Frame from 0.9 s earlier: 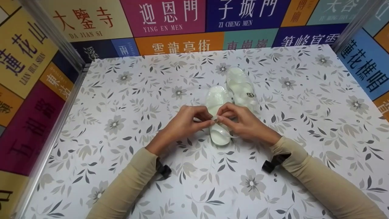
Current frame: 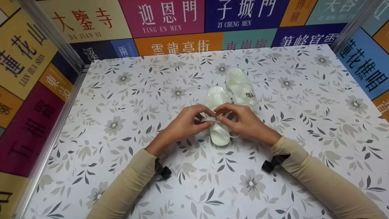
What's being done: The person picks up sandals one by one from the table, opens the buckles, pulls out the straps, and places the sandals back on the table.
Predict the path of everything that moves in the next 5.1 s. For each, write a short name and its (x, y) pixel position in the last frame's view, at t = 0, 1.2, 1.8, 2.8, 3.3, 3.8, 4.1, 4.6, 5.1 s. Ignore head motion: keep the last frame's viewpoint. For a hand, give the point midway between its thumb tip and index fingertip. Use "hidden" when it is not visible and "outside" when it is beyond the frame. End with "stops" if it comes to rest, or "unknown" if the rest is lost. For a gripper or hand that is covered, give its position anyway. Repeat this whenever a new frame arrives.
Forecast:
left hand: (218, 118) (217, 118) (216, 117) (217, 117) (217, 117) (218, 115) (217, 112) (211, 109) (215, 114)
right hand: (219, 113) (220, 119) (220, 116) (220, 117) (220, 117) (223, 112) (228, 101) (236, 113) (234, 117)

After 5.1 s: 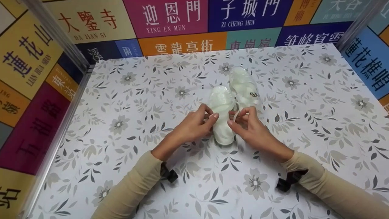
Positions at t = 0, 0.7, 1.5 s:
pale green sandal: (223, 116) (217, 105) (215, 94)
left hand: (219, 113) (216, 107) (214, 92)
right hand: (238, 117) (230, 112) (223, 95)

